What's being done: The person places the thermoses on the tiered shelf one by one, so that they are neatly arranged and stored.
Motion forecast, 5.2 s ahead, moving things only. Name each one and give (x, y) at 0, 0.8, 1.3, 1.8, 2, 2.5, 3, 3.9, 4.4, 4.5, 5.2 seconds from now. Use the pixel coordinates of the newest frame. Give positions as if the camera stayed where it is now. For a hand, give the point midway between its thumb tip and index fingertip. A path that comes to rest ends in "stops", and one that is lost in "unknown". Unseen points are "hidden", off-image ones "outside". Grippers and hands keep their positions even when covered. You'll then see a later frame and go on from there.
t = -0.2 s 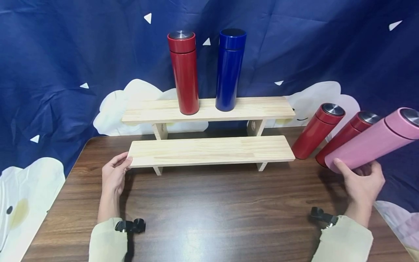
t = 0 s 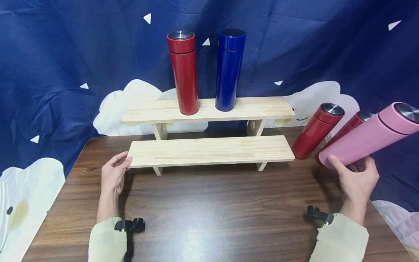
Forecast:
pink thermos: (369, 137) (346, 114) (335, 94) (316, 80) (308, 75) (295, 71) (285, 69) (277, 68) stops
right hand: (345, 154) (322, 135) (311, 117) (297, 104) (291, 99) (281, 93) (275, 91) (272, 90) (273, 91) (274, 91) (282, 98)

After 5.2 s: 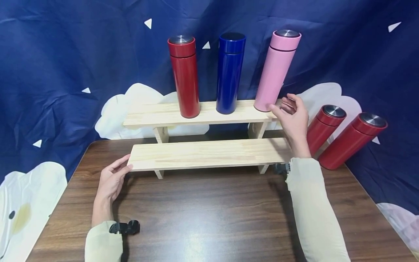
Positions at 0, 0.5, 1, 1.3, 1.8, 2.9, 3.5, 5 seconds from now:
red thermos: (320, 131) (320, 131) (320, 131) (320, 131) (320, 131) (319, 132) (320, 132) (332, 118)
right hand: (283, 100) (294, 107) (309, 119) (316, 127) (324, 139) (315, 146) (313, 145) (312, 135)

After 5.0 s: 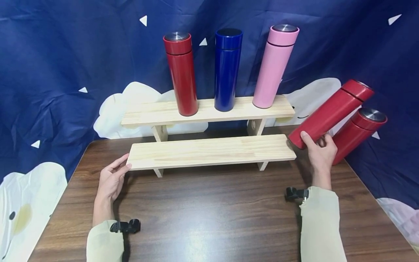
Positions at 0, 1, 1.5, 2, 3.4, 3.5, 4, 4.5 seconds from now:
red thermos: (331, 114) (307, 114) (296, 113) (282, 113) (244, 113) (241, 113) (228, 115) (219, 117)
right hand: (312, 131) (291, 132) (280, 131) (268, 131) (235, 132) (234, 132) (225, 133) (218, 135)

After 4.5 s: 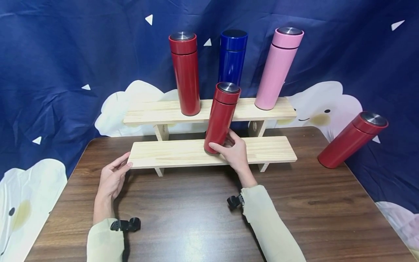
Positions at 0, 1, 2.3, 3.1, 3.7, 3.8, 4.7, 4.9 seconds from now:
red thermos: (221, 118) (212, 121) stops
right hand: (220, 135) (218, 138) (263, 133) (301, 137) (328, 152) (333, 154) (346, 159) (344, 158)

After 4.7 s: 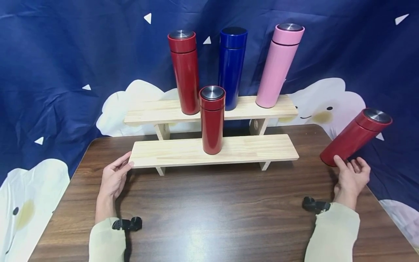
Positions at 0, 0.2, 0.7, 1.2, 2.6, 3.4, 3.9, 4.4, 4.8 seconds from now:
red thermos: (355, 137) (355, 137) (355, 136) (355, 136) (348, 137) (340, 127) (332, 123) (318, 120) (304, 119)
right hand: (349, 157) (347, 156) (343, 152) (341, 150) (323, 144) (313, 136) (305, 135) (295, 135) (284, 136)

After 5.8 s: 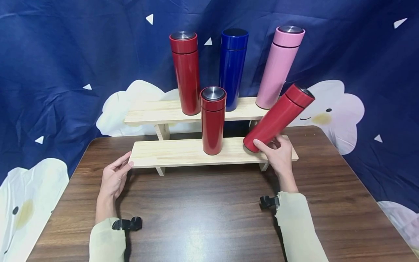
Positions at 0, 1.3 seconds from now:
red thermos: (278, 119) (253, 118)
right hand: (265, 135) (250, 135)

